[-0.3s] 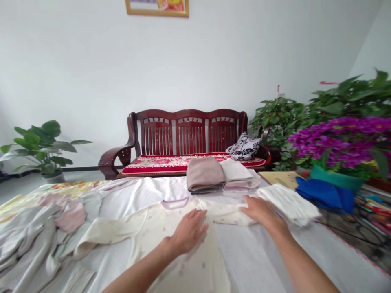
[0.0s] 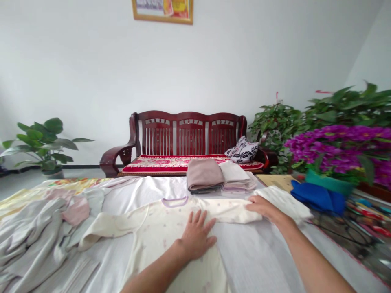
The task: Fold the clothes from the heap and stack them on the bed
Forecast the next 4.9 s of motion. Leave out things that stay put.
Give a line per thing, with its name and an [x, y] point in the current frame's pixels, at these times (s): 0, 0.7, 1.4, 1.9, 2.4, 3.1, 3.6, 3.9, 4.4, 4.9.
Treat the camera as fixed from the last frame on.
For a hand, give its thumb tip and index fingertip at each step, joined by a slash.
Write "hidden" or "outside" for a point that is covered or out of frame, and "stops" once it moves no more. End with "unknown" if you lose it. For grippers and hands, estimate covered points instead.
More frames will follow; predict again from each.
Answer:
cream patterned shirt with purple collar: [176, 240] [181, 239] [180, 241] [181, 248] [175, 249] [174, 253] [173, 257] [174, 253] stops
left hand: [216, 240]/[216, 220] [188, 205]/[187, 208] [161, 210]/[165, 200] [179, 222]/[178, 209] [111, 216]/[110, 216] [155, 202]/[156, 196] [147, 214]/[153, 211] [156, 225]/[159, 210] [165, 216]/[168, 212] [160, 213]/[159, 205]

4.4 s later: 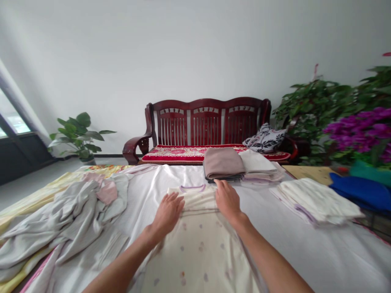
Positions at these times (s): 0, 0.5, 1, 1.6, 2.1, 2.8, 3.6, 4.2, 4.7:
cream patterned shirt with purple collar: [195, 236] [194, 235] [197, 236] [196, 239] [196, 238] [194, 240] [194, 216] [194, 216] [193, 207]
left hand: [184, 203]/[186, 199] [178, 200]/[177, 192] [190, 207]/[191, 196] [185, 207]/[182, 195] [178, 224]/[188, 213] [149, 263]/[160, 257] [162, 223]/[161, 233] [156, 230]/[153, 234] [153, 211]/[154, 214]
right hand: [216, 191]/[212, 182] [217, 198]/[214, 199] [218, 191]/[217, 190] [216, 213]/[212, 200] [224, 222]/[212, 211] [245, 254]/[226, 249] [229, 221]/[226, 206] [235, 231]/[225, 217] [234, 210]/[229, 208]

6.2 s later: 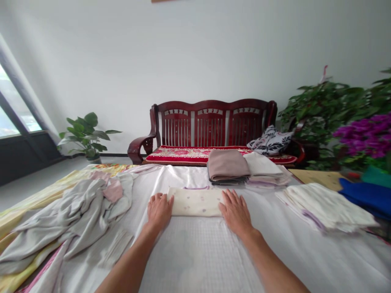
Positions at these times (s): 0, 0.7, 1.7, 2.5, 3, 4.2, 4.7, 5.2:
cream patterned shirt with purple collar: [195, 202] [199, 201] [212, 196] [216, 203] [216, 200] [336, 180] [334, 191] [332, 201]
left hand: [171, 196]/[167, 197] [176, 189]/[174, 191] [222, 196]/[218, 188] [216, 203]/[214, 192] [217, 197]/[216, 196] [214, 208]/[212, 201] [215, 211]/[215, 207] [215, 211]/[216, 208]
right hand: [221, 203]/[222, 191] [191, 209]/[193, 194] [225, 189]/[221, 186] [221, 202]/[220, 190] [223, 202]/[227, 186] [357, 183]/[355, 180] unknown

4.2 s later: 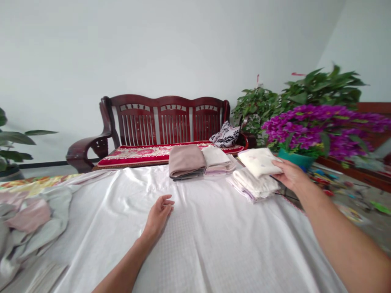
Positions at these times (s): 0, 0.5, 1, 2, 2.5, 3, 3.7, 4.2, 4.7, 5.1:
cream patterned shirt with purple collar: [259, 162] [259, 170] [259, 178] stops
light grey long-sleeved shirt: [9, 260] [9, 260] [9, 260] [9, 260] outside outside [94, 259] [90, 256] [60, 219] [89, 201]
left hand: [172, 205]/[171, 198] [173, 207]/[174, 203] [173, 207]/[175, 204] [136, 210]/[142, 203] outside [7, 175]/[34, 171] [122, 224]/[126, 225] [155, 194]/[158, 195] [110, 132]/[115, 133] [72, 143]/[77, 144]

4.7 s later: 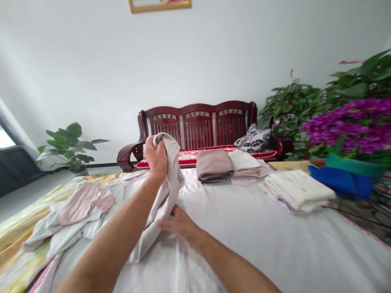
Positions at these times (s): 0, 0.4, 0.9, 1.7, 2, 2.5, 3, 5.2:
light grey long-sleeved shirt: [164, 191] [179, 179] [186, 215] [182, 227] [185, 229] [195, 227] [200, 223] [181, 230]
left hand: [159, 140]/[161, 141] [135, 149]/[136, 150] unknown
right hand: [157, 223]/[158, 208] [222, 169]/[216, 167] [235, 153]/[228, 151] [219, 186]/[218, 190] [232, 196]/[234, 195] [238, 188]/[243, 190] [242, 188]/[242, 183] [263, 198]/[258, 191]

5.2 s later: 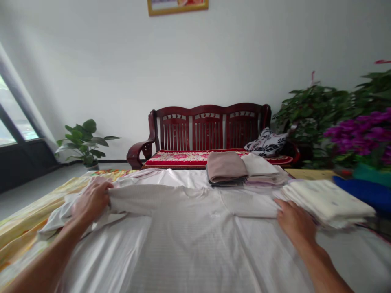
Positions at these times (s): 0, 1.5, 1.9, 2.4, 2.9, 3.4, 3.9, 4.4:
light grey long-sleeved shirt: [192, 236] [201, 240] [202, 241] [201, 241] [198, 240] [198, 242] [192, 244] [192, 242]
left hand: [106, 195]/[113, 187] [207, 225]/[209, 212] [188, 198]/[187, 194] [183, 194]/[180, 185] [172, 193]/[171, 184] [188, 207]/[188, 196] [110, 202]/[102, 196] [138, 188]/[134, 185]
right hand: [282, 209]/[275, 200] [278, 203]/[276, 188] [243, 208]/[235, 189] [239, 208]/[236, 195] [225, 216]/[221, 202] [223, 214]/[219, 202] stops

